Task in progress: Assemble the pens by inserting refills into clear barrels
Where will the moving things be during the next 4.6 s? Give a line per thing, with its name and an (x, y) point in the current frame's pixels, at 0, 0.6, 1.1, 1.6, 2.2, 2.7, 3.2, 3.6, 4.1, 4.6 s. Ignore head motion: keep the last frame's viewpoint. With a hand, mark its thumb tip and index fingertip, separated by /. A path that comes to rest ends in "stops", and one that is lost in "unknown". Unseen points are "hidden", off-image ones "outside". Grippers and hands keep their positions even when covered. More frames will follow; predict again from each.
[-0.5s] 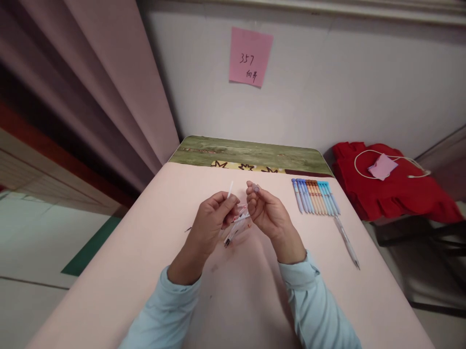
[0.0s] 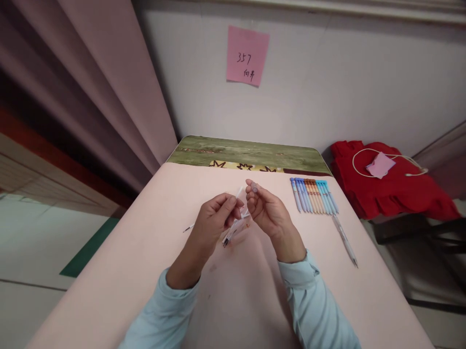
clear pen barrel with grey grip and refill: (235, 202) (241, 204) (240, 204) (240, 204) (239, 203) (244, 203) (221, 205) (216, 204) (193, 199) (198, 201)
clear pen top with white clip: (253, 188) (264, 182) (263, 182) (260, 183) (249, 185) (256, 184) (235, 202) (235, 204) hidden hidden
left hand: (239, 197)/(243, 207) (246, 204)/(247, 213) (246, 204)/(246, 215) (246, 205)/(244, 213) (246, 203)/(241, 200) (248, 205)/(244, 210) (229, 195)/(228, 203) (227, 196)/(223, 208) (202, 189)/(203, 199) (208, 191)/(208, 202)
right hand: (254, 186)/(251, 181) (269, 179)/(269, 172) (266, 180)/(267, 171) (259, 183)/(261, 172) (243, 194)/(247, 197) (251, 189)/(253, 194) (239, 196)/(241, 200) (240, 195)/(240, 200) (249, 184)/(246, 185) (256, 184)/(256, 188)

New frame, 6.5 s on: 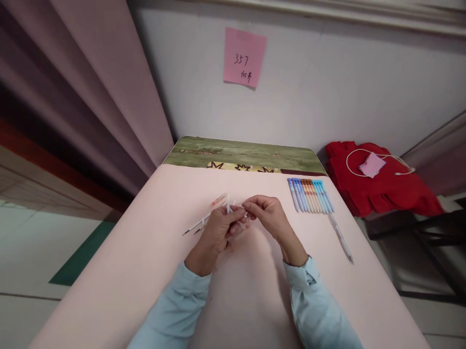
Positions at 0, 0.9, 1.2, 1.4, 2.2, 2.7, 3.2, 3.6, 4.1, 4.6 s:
clear pen barrel with grey grip and refill: (229, 209) (225, 208) (228, 208) (228, 207) (214, 205) (224, 205) (245, 212) (253, 224) stops
clear pen top with white clip: hidden hidden hidden hidden (233, 203) (241, 204) (245, 200) (264, 192) (264, 189) (262, 189)
left hand: (247, 210)/(242, 215) (243, 206)/(241, 212) (248, 209)/(244, 218) (245, 206)/(243, 213) (229, 203)/(226, 199) (237, 203)/(234, 204) (245, 200)/(246, 208) (260, 211)/(263, 219) stops
right hand: (243, 204)/(242, 209) (264, 198)/(264, 201) (245, 208)/(242, 209) (248, 205)/(246, 206) (240, 205)/(237, 204) (247, 198)/(243, 206) (247, 200)/(247, 210) (267, 188)/(264, 193) (266, 187)/(264, 190) (261, 191)/(259, 192)

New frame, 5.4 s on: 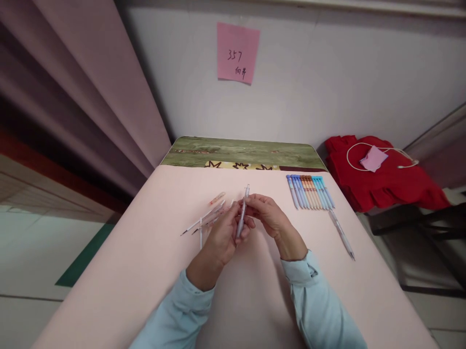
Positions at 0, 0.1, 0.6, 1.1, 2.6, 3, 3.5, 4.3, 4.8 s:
clear pen barrel with grey grip and refill: (241, 218) (240, 218) (247, 214) (247, 216) (247, 216) (247, 211) (248, 218) (252, 214) (248, 211)
left hand: (238, 201)/(248, 209) (240, 200)/(248, 210) (250, 208)/(253, 218) (254, 206)/(253, 217) (254, 208)/(255, 220) (256, 208)/(254, 217) (251, 206)/(259, 219) (262, 216)/(257, 221) (261, 216)/(251, 217)

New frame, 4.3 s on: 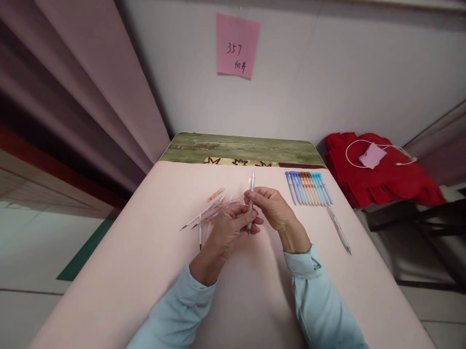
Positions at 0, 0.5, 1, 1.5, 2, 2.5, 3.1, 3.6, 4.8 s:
clear pen barrel with grey grip and refill: (250, 208) (246, 206) (328, 231) (335, 234) (337, 237) (337, 234) stops
clear pen top with white clip: (252, 183) (244, 183) (318, 217) (325, 216) stops
left hand: (260, 211)/(256, 215) (260, 211)/(250, 212) (268, 220)/(261, 216) (215, 312)/(207, 288) (211, 318)/(206, 295) (208, 320)/(207, 299) (206, 316)/(208, 307) (203, 313)/(207, 300) (198, 287)/(189, 272)
right hand: (248, 195)/(248, 200) (243, 193)/(247, 193) (331, 227)/(331, 229) (367, 250)/(360, 243) (353, 262)/(353, 261) (353, 260)/(353, 263) (347, 260)/(348, 263) (343, 255)/(348, 264) (327, 295)/(335, 304)

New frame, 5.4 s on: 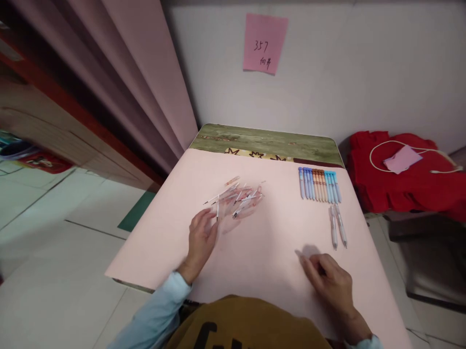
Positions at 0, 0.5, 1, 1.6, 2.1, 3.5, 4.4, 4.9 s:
clear pen barrel: hidden hidden hidden hidden (214, 208) (208, 205) (227, 207) (230, 210)
white pen refill: hidden hidden hidden hidden hidden (251, 204) (253, 204) (261, 207)
left hand: (214, 228)/(214, 220) (226, 211)/(229, 206) (230, 214)/(231, 215) (227, 213)/(228, 212) (218, 209)/(216, 207) (212, 207)/(212, 205) (227, 211)/(227, 205) (231, 214)/(231, 208)
right hand: (305, 262)/(313, 271) (260, 242)/(267, 248) (255, 210)/(255, 212) (260, 208)/(260, 211) (261, 206)/(260, 209) (269, 196)/(268, 196) (261, 206)/(258, 205) (269, 209)/(266, 209)

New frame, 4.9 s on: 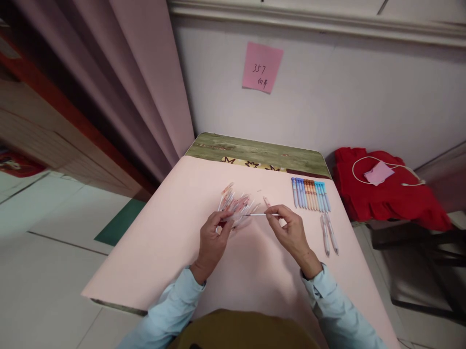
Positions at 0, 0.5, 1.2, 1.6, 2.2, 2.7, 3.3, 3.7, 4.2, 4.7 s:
clear pen barrel: (232, 217) (247, 231) (230, 224) (213, 215) (213, 215) (214, 215) (213, 216) (212, 216) (208, 214) (205, 197)
white pen refill: (262, 214) (264, 225) (227, 214) (209, 204) (209, 205) (210, 205) (210, 205) (208, 205) (204, 204) (202, 189)
left hand: (232, 221)/(233, 215) (247, 236)/(250, 229) (233, 228)/(231, 223) (214, 213)/(213, 209) (216, 215)/(213, 209) (216, 215)/(214, 209) (216, 215)/(213, 208) (214, 215)/(212, 208) (209, 213)/(206, 207) (208, 199)/(206, 194)
right hand: (270, 216)/(266, 216) (265, 224)/(264, 222) (261, 218)/(260, 223) (271, 209)/(269, 210) (247, 223)/(244, 218) (262, 225)/(258, 222) (250, 201)/(247, 201) (228, 201)/(226, 200) (229, 200)/(229, 200) (235, 200)/(234, 201)

